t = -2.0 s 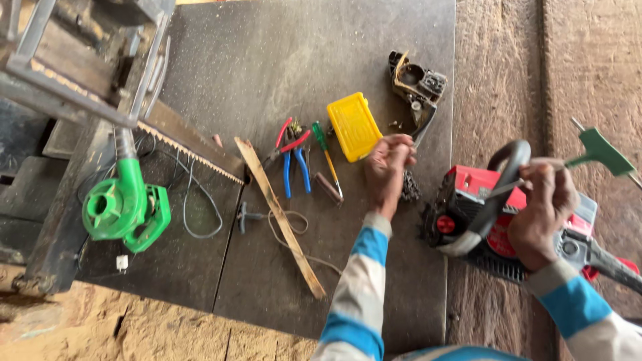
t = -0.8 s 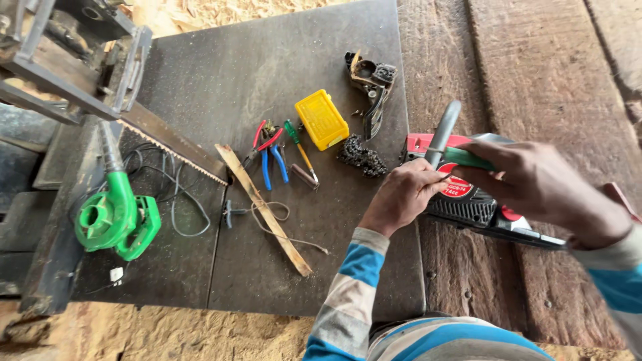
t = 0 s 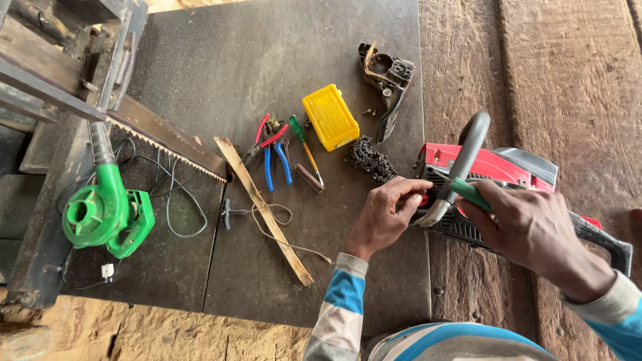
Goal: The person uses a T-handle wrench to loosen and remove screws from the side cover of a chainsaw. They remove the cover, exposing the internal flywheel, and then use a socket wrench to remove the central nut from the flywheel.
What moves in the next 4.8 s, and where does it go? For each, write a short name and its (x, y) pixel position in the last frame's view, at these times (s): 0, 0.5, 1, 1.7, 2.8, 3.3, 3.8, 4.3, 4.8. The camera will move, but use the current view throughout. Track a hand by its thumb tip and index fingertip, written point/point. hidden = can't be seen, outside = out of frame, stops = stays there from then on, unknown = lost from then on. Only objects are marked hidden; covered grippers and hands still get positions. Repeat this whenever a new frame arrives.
green T-handle wrench: (467, 193) (450, 193) (461, 188) (474, 182) (465, 195) (451, 199) (436, 216) (449, 199) (439, 232)
red and black chainsaw: (485, 197) (482, 213) (493, 224) (481, 192) (478, 191) (476, 211) (470, 223) (472, 222) (472, 230)
left hand: (419, 195)/(428, 183) (421, 200)/(429, 184) (465, 210)/(446, 177) (476, 223)/(426, 184) (446, 198)/(432, 156) (435, 222)/(414, 165) (433, 225)/(445, 204) (435, 215)/(439, 203) (431, 225)/(442, 208)
right hand: (459, 206)/(476, 200) (453, 206)/(470, 206) (460, 209)/(466, 200) (465, 194)/(453, 179) (472, 226)/(427, 188) (427, 223)/(453, 198) (451, 214)/(411, 210) (431, 211)/(485, 227) (446, 208)/(404, 215)

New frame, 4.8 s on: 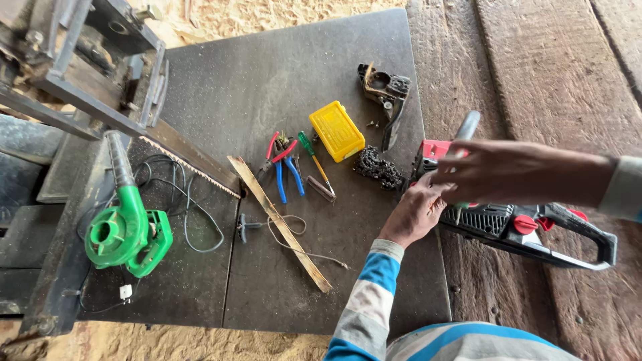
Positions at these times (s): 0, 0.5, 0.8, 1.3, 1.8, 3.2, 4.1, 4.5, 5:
green T-handle wrench: (460, 201) (459, 174) (456, 168) (463, 177) (472, 168) (468, 198) (469, 174) (464, 170) (464, 171)
red and black chainsaw: (485, 203) (479, 198) (476, 189) (485, 190) (485, 189) (491, 186) (482, 183) stops
left hand: (450, 197)/(458, 181) (449, 192)/(453, 174) (447, 190)/(451, 176) (459, 195)/(458, 178) (464, 190)/(457, 181) (457, 198)/(444, 157) (453, 184)/(439, 157) (454, 183)/(442, 170) (455, 183)/(443, 171)
right hand: (463, 179)/(426, 190) (454, 193)/(481, 185) (457, 212)/(445, 210) (464, 170)/(469, 163) (479, 190)/(494, 184) (485, 181)/(457, 193) (472, 172)/(463, 153) (459, 163)/(442, 168) (481, 189)/(448, 184)

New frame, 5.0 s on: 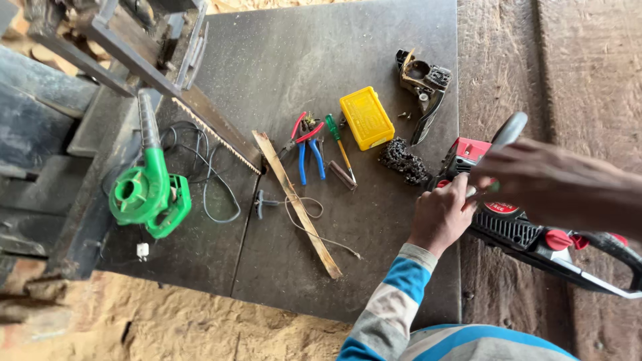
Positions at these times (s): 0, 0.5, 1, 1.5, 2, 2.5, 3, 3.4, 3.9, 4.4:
green T-handle wrench: (490, 187) (506, 183) (498, 192) (490, 200) (476, 206) (483, 203) (490, 200) (496, 198) (500, 196) (502, 200)
red and black chainsaw: (512, 201) (506, 201) (491, 209) (488, 209) (495, 205) (497, 202) (495, 202) (497, 210) stops
left hand: (477, 197)/(467, 183) (477, 196)/(463, 190) (469, 203)/(458, 184) (466, 202)/(453, 200) (463, 200)/(453, 197) (465, 208)/(457, 190) (466, 201)/(453, 199) (470, 206)/(458, 201) stops
right hand: (506, 209)/(470, 198) (524, 228)/(515, 209) (465, 200)/(460, 188) (486, 248)/(492, 225) (442, 238)/(449, 223) (444, 225)/(444, 212) (448, 209)/(444, 190) (501, 197)/(504, 179) (511, 198)/(511, 181) (510, 203)/(506, 190)

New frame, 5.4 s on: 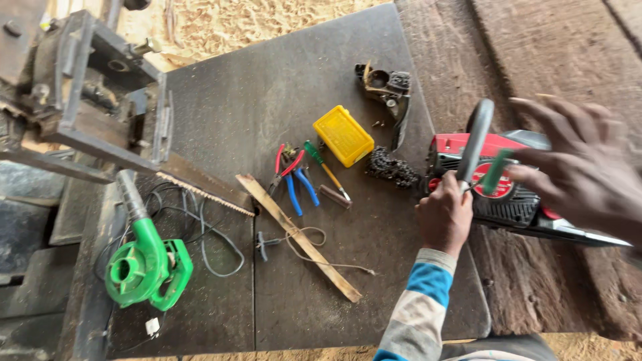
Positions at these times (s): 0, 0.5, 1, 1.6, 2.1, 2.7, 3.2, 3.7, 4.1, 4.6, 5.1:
green T-handle wrench: (495, 172) (499, 170) (487, 178) (504, 164) (489, 172) (487, 186) (494, 183) (494, 195) (496, 182) (499, 176) (551, 189)
left hand: (469, 189)/(457, 181) (469, 188)/(456, 181) (463, 188)/(450, 190) (428, 186)/(431, 168) (471, 188)/(467, 178) (483, 196)/(460, 194) (483, 199)/(470, 185) (488, 202)/(459, 196) (482, 200)/(476, 184) (487, 193)/(478, 184) (544, 209)/(533, 205)
right hand: (505, 180)/(504, 156) (506, 182)/(489, 161) (511, 197)/(489, 173) (486, 185)/(487, 156) (478, 191)/(480, 174) (507, 206)/(497, 169) (486, 200)/(480, 185) (488, 209)/(483, 188) (488, 205)/(481, 184) (490, 195)/(486, 178) (549, 213)/(545, 195)

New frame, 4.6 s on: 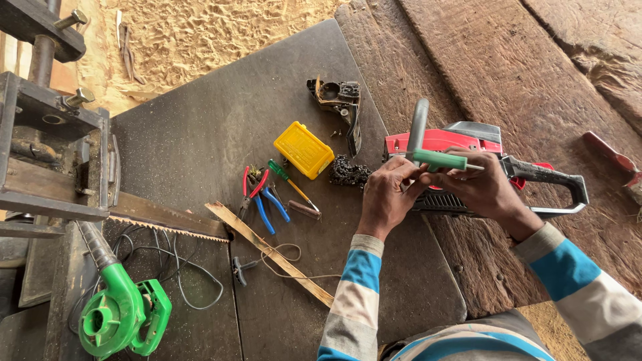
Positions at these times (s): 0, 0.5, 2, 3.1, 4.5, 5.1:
green T-handle wrench: (438, 161) (486, 165) hidden hidden (488, 208) (494, 211)
red and black chainsaw: (449, 169) (446, 167) (450, 163) (437, 149) (445, 176) (449, 175)
left hand: (431, 179)/(423, 172) (483, 185)/(475, 182) (423, 162)/(403, 131) (412, 164)/(399, 120) (486, 215)/(488, 197) (484, 210)/(488, 200)
right hand: (432, 181)/(427, 165) (488, 187)/(482, 171) (451, 177)/(474, 176) (503, 222)/(506, 191) (488, 215)/(441, 202) (532, 217)/(469, 222)

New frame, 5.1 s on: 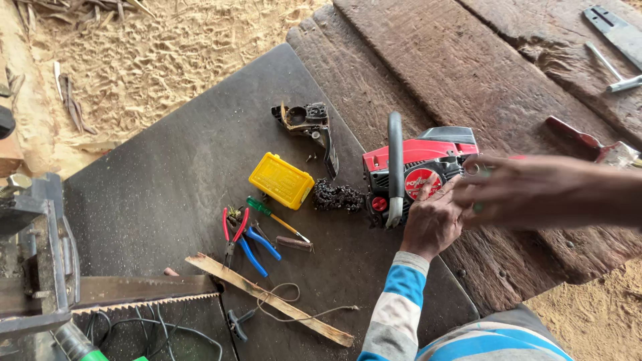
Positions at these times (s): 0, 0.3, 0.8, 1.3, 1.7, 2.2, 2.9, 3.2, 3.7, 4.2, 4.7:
green T-handle wrench: (478, 206) (486, 190) (488, 187) (483, 182) (479, 174) (491, 184) (480, 188) (468, 194) (481, 185) (492, 176) (503, 168)
red and black chainsaw: (429, 178) (429, 178) (426, 179) (425, 175) (424, 174) (427, 176) (409, 189) stops
left hand: (468, 205)/(469, 195) (473, 202)/(470, 191) (474, 205)/(467, 198) (471, 200)/(464, 193) (472, 194)/(463, 191) (479, 203)/(476, 181) (582, 240)/(592, 227) (596, 206)/(598, 195) (588, 194)/(591, 180) (589, 207)/(594, 190) (599, 219)/(604, 197)
right hand: (514, 205)/(457, 220) (495, 189)/(499, 163) (495, 204)/(462, 186) (466, 198)/(489, 192) (458, 187)/(487, 187) (492, 213)/(440, 174) (507, 186)/(452, 191) (487, 214)/(450, 195) (492, 218)/(451, 198) (494, 207)/(461, 174) (483, 180)/(484, 139)

